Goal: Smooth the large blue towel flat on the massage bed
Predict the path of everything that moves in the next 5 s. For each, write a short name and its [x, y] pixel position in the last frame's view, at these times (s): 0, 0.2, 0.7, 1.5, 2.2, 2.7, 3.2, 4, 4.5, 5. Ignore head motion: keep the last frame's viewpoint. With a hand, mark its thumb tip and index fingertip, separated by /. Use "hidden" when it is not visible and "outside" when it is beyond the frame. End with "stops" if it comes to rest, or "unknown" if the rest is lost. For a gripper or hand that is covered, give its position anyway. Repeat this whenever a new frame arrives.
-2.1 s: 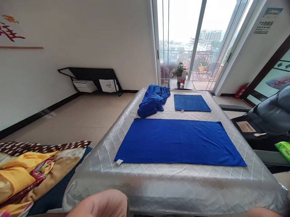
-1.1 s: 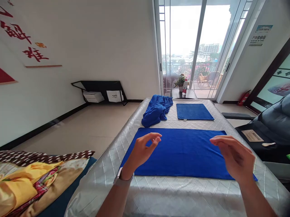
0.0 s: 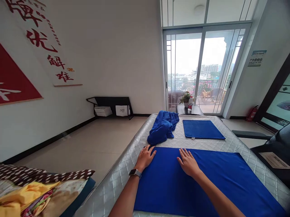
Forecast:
right hand: [179, 158]/[180, 150] [180, 159]/[180, 151] [226, 161]/[226, 154] [230, 156]/[230, 152] [186, 159]/[186, 150] [236, 161]/[238, 155] [207, 154]/[207, 148] [200, 159]/[201, 151] [232, 162]/[234, 155] [234, 161]/[236, 155]

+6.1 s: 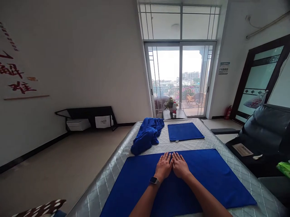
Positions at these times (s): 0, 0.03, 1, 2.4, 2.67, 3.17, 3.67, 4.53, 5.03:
left hand: [173, 161]/[172, 154] [173, 161]/[172, 154] [137, 163]/[135, 156] [121, 196]/[128, 185] [166, 193]/[165, 176] [135, 208]/[136, 189] unknown
right hand: [173, 162]/[172, 155] [172, 162]/[172, 155] [211, 155]/[212, 149] [220, 173]/[220, 165] [180, 189]/[179, 175] [213, 192]/[211, 178] [224, 187]/[220, 177] [173, 159]/[174, 152] [201, 156]/[201, 151]

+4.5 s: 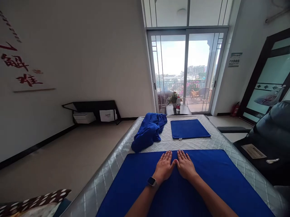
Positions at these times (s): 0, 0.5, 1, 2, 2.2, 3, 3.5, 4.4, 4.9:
left hand: [176, 161]/[173, 152] [142, 161]/[141, 154] [141, 154]/[136, 150] [177, 161]/[176, 153] [178, 161]/[175, 153] [134, 163]/[133, 157] [179, 160]/[179, 153] [132, 162]/[133, 155] [141, 158]/[140, 151]
right hand: [176, 160]/[178, 152] [208, 157]/[207, 151] [218, 156]/[219, 150] [176, 161]/[175, 152] [176, 160]/[175, 152] [210, 159]/[211, 152] [179, 161]/[177, 153] unknown

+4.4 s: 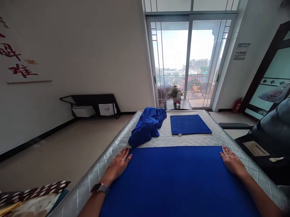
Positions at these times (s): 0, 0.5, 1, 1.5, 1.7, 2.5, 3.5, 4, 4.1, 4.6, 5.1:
left hand: [129, 158]/[130, 151] [137, 155]/[137, 147] [176, 166]/[175, 155] [165, 168]/[163, 156] [135, 174]/[135, 162] [181, 186]/[177, 169] [170, 203]/[170, 183] [130, 207]/[130, 186] unknown

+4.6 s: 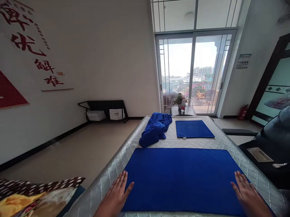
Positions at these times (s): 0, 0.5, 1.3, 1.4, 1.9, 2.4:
left hand: [133, 188]/[132, 175] [186, 182]/[183, 165] [142, 170]/[141, 159] [159, 166]/[156, 156] [182, 158]/[181, 151] [169, 157]/[167, 150]
right hand: [233, 190]/[229, 177] [182, 176]/[184, 165] [219, 170]/[217, 159] [204, 164]/[203, 155] [180, 159]/[180, 151] [195, 157]/[196, 150]

